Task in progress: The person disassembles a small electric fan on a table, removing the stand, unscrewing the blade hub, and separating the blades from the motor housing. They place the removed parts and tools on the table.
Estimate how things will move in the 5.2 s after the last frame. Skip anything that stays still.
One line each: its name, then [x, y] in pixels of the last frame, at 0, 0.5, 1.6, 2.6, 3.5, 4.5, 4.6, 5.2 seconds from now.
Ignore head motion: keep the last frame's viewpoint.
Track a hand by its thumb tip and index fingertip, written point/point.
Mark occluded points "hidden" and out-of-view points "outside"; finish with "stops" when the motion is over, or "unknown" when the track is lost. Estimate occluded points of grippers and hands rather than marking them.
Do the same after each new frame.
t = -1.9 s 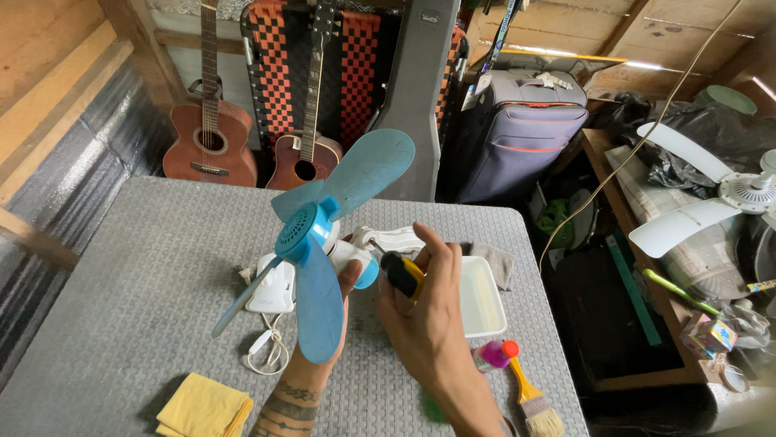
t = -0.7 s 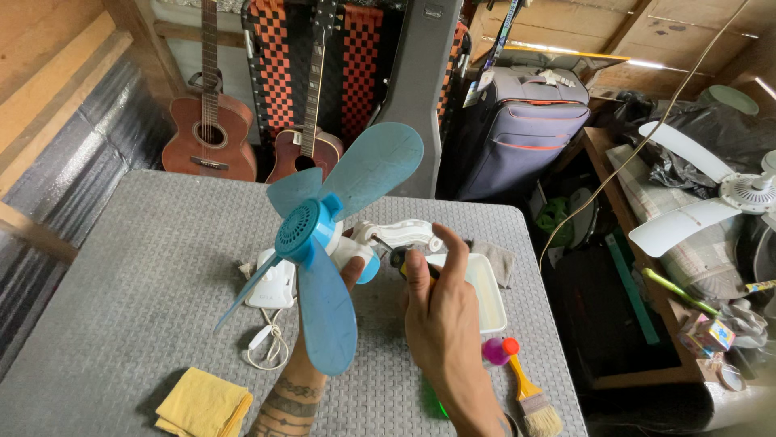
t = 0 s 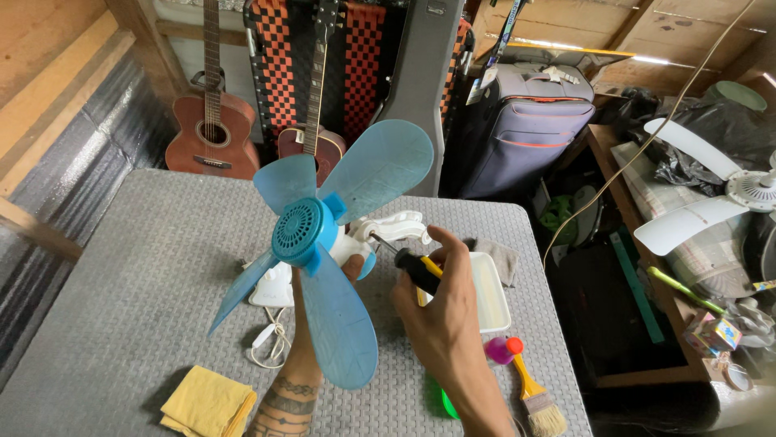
blue-bladed fan head with motor: [307, 233] [308, 232] [318, 236] [332, 240] [332, 240] [319, 236] [320, 239] [326, 239]
black and yellow screwdriver: [416, 267] [421, 267] [407, 280] [450, 292] [455, 292] [457, 284] [461, 286] [463, 280]
white curved plastic arm half: [395, 226] [395, 226] [400, 239] [427, 249] [426, 245] [428, 248] [431, 250] [438, 248]
left hand: [363, 265]/[350, 236] [365, 265]/[351, 238] [364, 269]/[348, 238] [374, 284]/[357, 261] [376, 282]/[352, 261] [374, 275]/[348, 246] [375, 275]/[349, 244] [378, 278]/[354, 235]
right hand: [401, 272]/[433, 226] [408, 260]/[431, 232] [417, 266]/[405, 301] [421, 291]/[437, 267] [448, 286]/[462, 259] [451, 290]/[473, 258] [451, 288]/[475, 258] [464, 299]/[502, 259]

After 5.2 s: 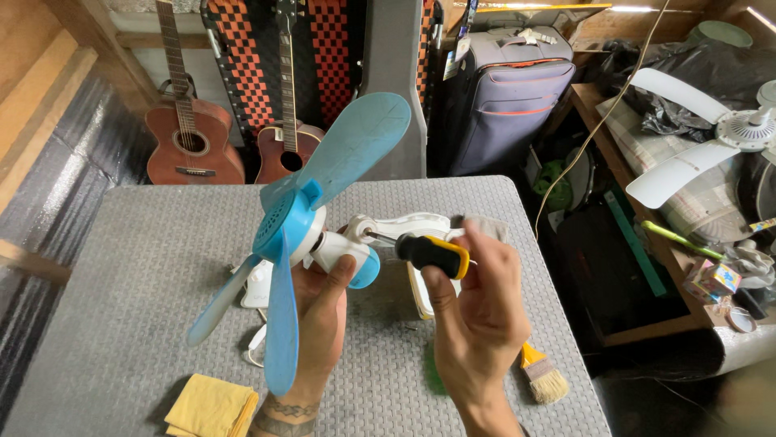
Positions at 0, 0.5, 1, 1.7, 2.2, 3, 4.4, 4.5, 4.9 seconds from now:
blue-bladed fan head with motor: [291, 228] [288, 231] [295, 229] [300, 229] [306, 233] [316, 231] [330, 234] [328, 234] [322, 230]
black and yellow screwdriver: [426, 252] [420, 246] [416, 298] [417, 336] [402, 317] stops
white curved plastic arm half: [406, 225] [402, 226] [394, 247] [398, 252] [400, 253] [385, 243] [407, 233] [407, 233] [394, 237]
left hand: [347, 261]/[321, 222] [345, 260]/[321, 225] [336, 259]/[325, 237] [337, 263]/[323, 237] [347, 269]/[333, 242] [352, 276]/[345, 243] [354, 280]/[347, 245] [345, 274]/[347, 244] [376, 267]/[366, 234]
right hand: [430, 272]/[462, 227] [436, 270]/[451, 241] [437, 284]/[437, 281] [422, 350]/[429, 351] [402, 281]/[404, 269] [388, 259]/[394, 245] [397, 252]/[406, 244] stops

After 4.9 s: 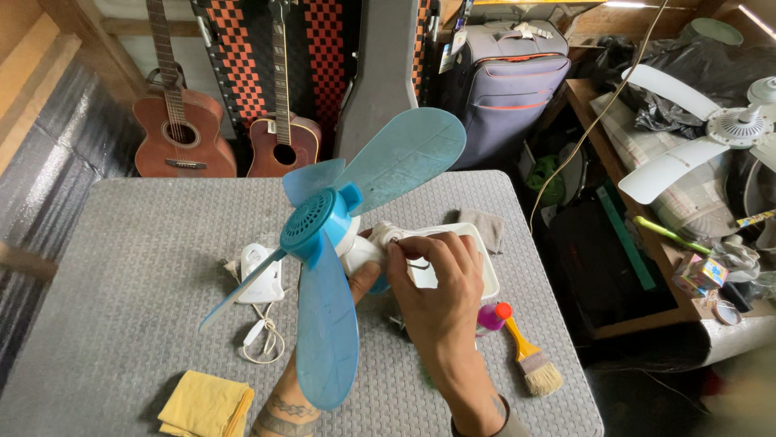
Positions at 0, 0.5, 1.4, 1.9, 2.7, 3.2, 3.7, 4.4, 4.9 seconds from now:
blue-bladed fan head with motor: [319, 227] [318, 225] [323, 225] [327, 226] [327, 231] [323, 233] [311, 228] [156, 258] [69, 283]
white curved plastic arm half: [393, 234] [392, 234] [392, 236] [396, 236] [395, 241] [393, 244] [391, 256] [273, 266] [205, 268]
white curved plastic arm half: hidden hidden hidden hidden hidden hidden hidden [295, 252] [219, 253]
left hand: [375, 265]/[364, 231] [370, 263]/[361, 231] [375, 266]/[367, 232] [382, 262]/[370, 227] [381, 268]/[373, 234] [373, 270]/[358, 235] [351, 268]/[336, 236] [204, 281]/[182, 249] [125, 300]/[102, 274]
right hand: [395, 250]/[405, 245] [390, 249]/[406, 243] [396, 254]/[403, 243] [401, 256]/[408, 243] [405, 258]/[410, 244] [398, 259]/[405, 245] [407, 251]/[414, 241] [403, 240]/[402, 237] [372, 290]/[371, 292]

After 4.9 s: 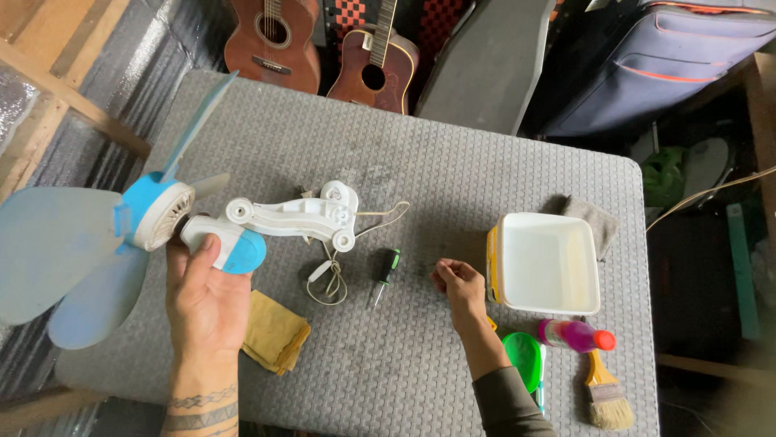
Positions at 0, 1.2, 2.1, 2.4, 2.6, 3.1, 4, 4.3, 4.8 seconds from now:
blue-bladed fan head with motor: [158, 212] [114, 199] [369, 214] [387, 213] [392, 213] [371, 213] [380, 217] [374, 216] [352, 226]
white curved plastic arm half: [291, 221] [241, 219] [415, 285] [430, 290] [444, 289] [454, 311] [456, 318] stops
white curved plastic arm half: [308, 206] [263, 205] [434, 284] [449, 289] [445, 286] [436, 278] [453, 296] [435, 330] [425, 342]
left hand: [211, 244]/[190, 206] [167, 231]/[144, 193] [376, 260]/[376, 226] [391, 258]/[392, 224] [398, 256]/[398, 222] [378, 252]/[378, 219] [373, 258]/[389, 239] [364, 256]/[383, 234] [346, 267]/[363, 245]
right hand: [442, 263]/[439, 264] [431, 289]/[430, 288] [457, 310]/[433, 303] [460, 320]/[444, 308] [474, 324]/[463, 305] [473, 339]/[465, 334] [464, 327]/[457, 319] [437, 351]/[439, 351] [442, 345]/[444, 349]

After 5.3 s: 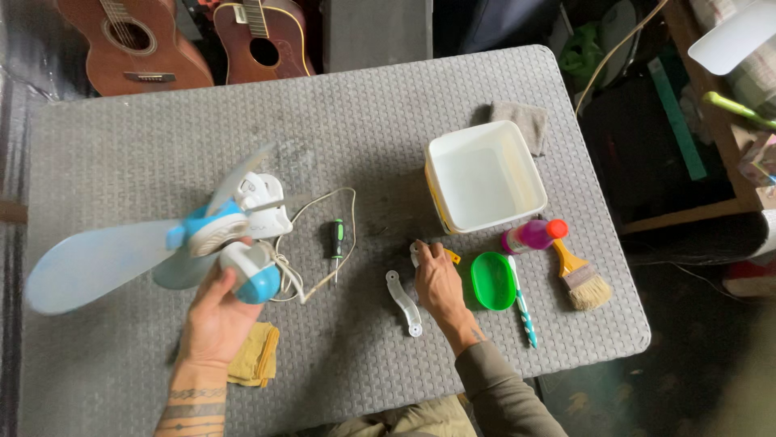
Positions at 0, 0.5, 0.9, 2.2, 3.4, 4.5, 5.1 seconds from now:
blue-bladed fan head with motor: [216, 229] [115, 245] [155, 239] [350, 212] [296, 203] [381, 238] [369, 231]
white curved plastic arm half: [416, 255] [410, 267] [417, 294] stops
left hand: [226, 270]/[242, 239] [146, 286]/[159, 249] [182, 281]/[188, 241] [347, 246]/[348, 236] [327, 229]/[311, 208] [321, 257]/[312, 248] [235, 204]/[232, 206]
right hand: [422, 263]/[418, 242] [419, 273]/[410, 255] [420, 263]/[422, 249] [453, 314]/[450, 306] [478, 225]/[469, 227] [424, 250]/[416, 258] [395, 229]/[396, 220]

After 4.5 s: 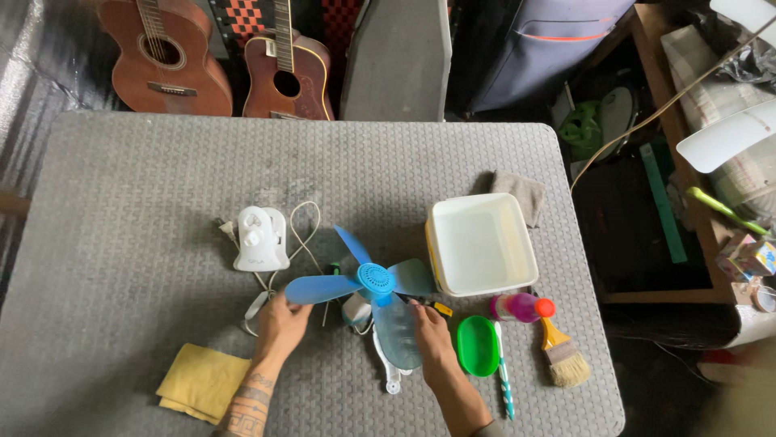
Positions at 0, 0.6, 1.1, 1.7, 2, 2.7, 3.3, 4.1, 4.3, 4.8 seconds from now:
blue-bladed fan head with motor: [375, 284] [366, 281] [343, 284] [372, 285] [383, 284] [426, 188] [364, 237] [330, 238] [305, 215] [302, 202]
white fan clamp base: [261, 238] [255, 235] [167, 234] [216, 253] [209, 289] [202, 293] stops
left hand: [312, 296]/[304, 286] [234, 234]/[230, 235] [116, 247]/[124, 231] [185, 258]/[176, 253] [192, 288]/[182, 288] [232, 309]/[209, 304] [308, 301]/[312, 297] [335, 279]/[339, 268] [317, 260]/[322, 244] [318, 248]/[324, 224]
right hand: [416, 301]/[407, 309] [392, 282]/[394, 273] [340, 262]/[338, 254] [385, 280]/[391, 267] [401, 305]/[409, 310] [469, 232]/[457, 225] [384, 275]/[383, 262] [448, 338]/[475, 318] [453, 352]/[496, 327] [455, 365]/[501, 338]

